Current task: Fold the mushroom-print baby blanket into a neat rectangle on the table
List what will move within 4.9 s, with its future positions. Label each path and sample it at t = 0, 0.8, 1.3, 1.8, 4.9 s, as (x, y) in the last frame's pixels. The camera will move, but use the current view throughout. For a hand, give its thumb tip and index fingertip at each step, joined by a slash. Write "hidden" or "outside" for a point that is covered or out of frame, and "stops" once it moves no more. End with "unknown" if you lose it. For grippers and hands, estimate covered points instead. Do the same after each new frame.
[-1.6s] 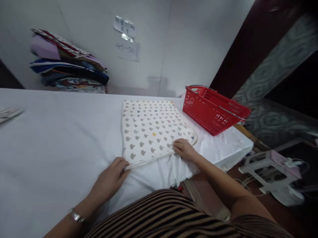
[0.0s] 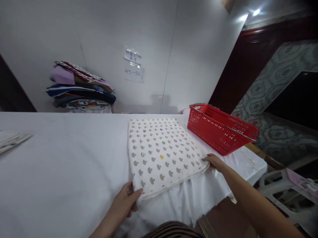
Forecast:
white mushroom-print baby blanket: (161, 151) (158, 127) (153, 93) (123, 142) (124, 143)
left hand: (144, 189)/(138, 184) (131, 108)/(134, 109) (101, 56)/(112, 66) (56, 140)/(55, 145) (101, 186)/(110, 170)

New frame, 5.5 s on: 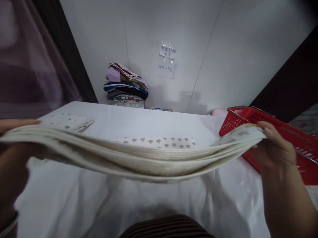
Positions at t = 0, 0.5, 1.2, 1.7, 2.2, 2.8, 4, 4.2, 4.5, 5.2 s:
white mushroom-print baby blanket: (147, 155) (157, 88) (154, 134) (156, 139) (156, 138) (155, 135) stops
right hand: (257, 129)/(255, 124) (232, 64)/(234, 63) (200, 156)/(200, 155) (197, 162)/(196, 161) (173, 162)/(168, 160) (173, 158)/(169, 158) (174, 160)/(169, 161) (174, 159)/(169, 160) (176, 158)/(172, 160) (176, 157)/(174, 160)

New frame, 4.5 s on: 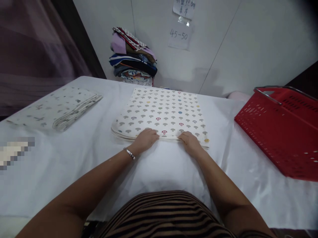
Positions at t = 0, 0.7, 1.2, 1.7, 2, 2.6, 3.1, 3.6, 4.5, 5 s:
right hand: (182, 139)/(177, 140) (182, 137)/(180, 140) (185, 133)/(181, 134) (180, 140)/(178, 141) (180, 141)/(178, 143) (182, 139)/(179, 142) (183, 138)/(177, 139) unknown

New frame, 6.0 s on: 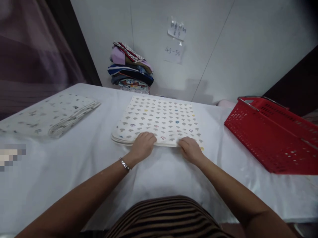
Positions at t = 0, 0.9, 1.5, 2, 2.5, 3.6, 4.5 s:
white mushroom-print baby blanket: (160, 121) (161, 124) (157, 125) (156, 124) (156, 124) (157, 125) (158, 130)
left hand: (150, 145)/(153, 147) (157, 153)/(162, 152) (162, 152)/(164, 152) (162, 152)/(165, 153) (161, 153)/(165, 152) (166, 160)/(169, 159) (166, 162)/(167, 163)
right hand: (183, 150)/(178, 150) (181, 157)/(176, 154) (209, 150)/(211, 156) (203, 152)/(207, 157) (201, 153)/(207, 157) (202, 151)/(200, 146) (172, 132)/(171, 125)

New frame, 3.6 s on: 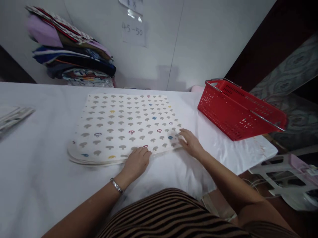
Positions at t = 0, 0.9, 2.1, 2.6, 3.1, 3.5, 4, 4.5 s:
white mushroom-print baby blanket: (128, 124) (132, 128) (135, 133) (138, 134) stops
left hand: (146, 158)/(150, 157) (147, 161)/(149, 161) (125, 165)/(129, 162) (74, 175)/(77, 174) (83, 173)/(86, 169) (82, 171)/(90, 167) (81, 168)/(87, 172) (76, 171)/(83, 169)
right hand: (180, 140)/(178, 135) (149, 128)/(147, 120) (114, 154)/(112, 154) (94, 166)/(94, 167) (95, 164)/(97, 168) (91, 170)/(95, 167) (86, 161)/(90, 165) (83, 166)/(86, 168)

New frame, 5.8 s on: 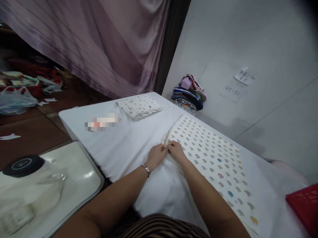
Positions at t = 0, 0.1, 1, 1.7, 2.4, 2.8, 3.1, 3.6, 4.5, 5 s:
white mushroom-print baby blanket: (209, 157) (208, 157) (205, 153) (205, 152) (199, 151) (208, 155) (208, 155) (206, 155) (207, 155) (209, 155)
left hand: (165, 150)/(166, 152) (164, 149)/(166, 152) (165, 149)/(164, 152) (163, 149)/(162, 151) (164, 148)/(162, 150) (165, 149)/(164, 152) (165, 149)/(165, 152) (164, 148)/(165, 151) (164, 146)/(165, 148) (164, 144)/(162, 144)
right hand: (169, 146)/(168, 149) (169, 145)/(167, 148) (200, 153)/(197, 150) (186, 140)/(186, 136) (215, 152)/(217, 149) (175, 147)/(174, 148) (167, 145)/(167, 147) (171, 145)/(170, 147) (166, 144)/(167, 144) (168, 144)/(169, 143)

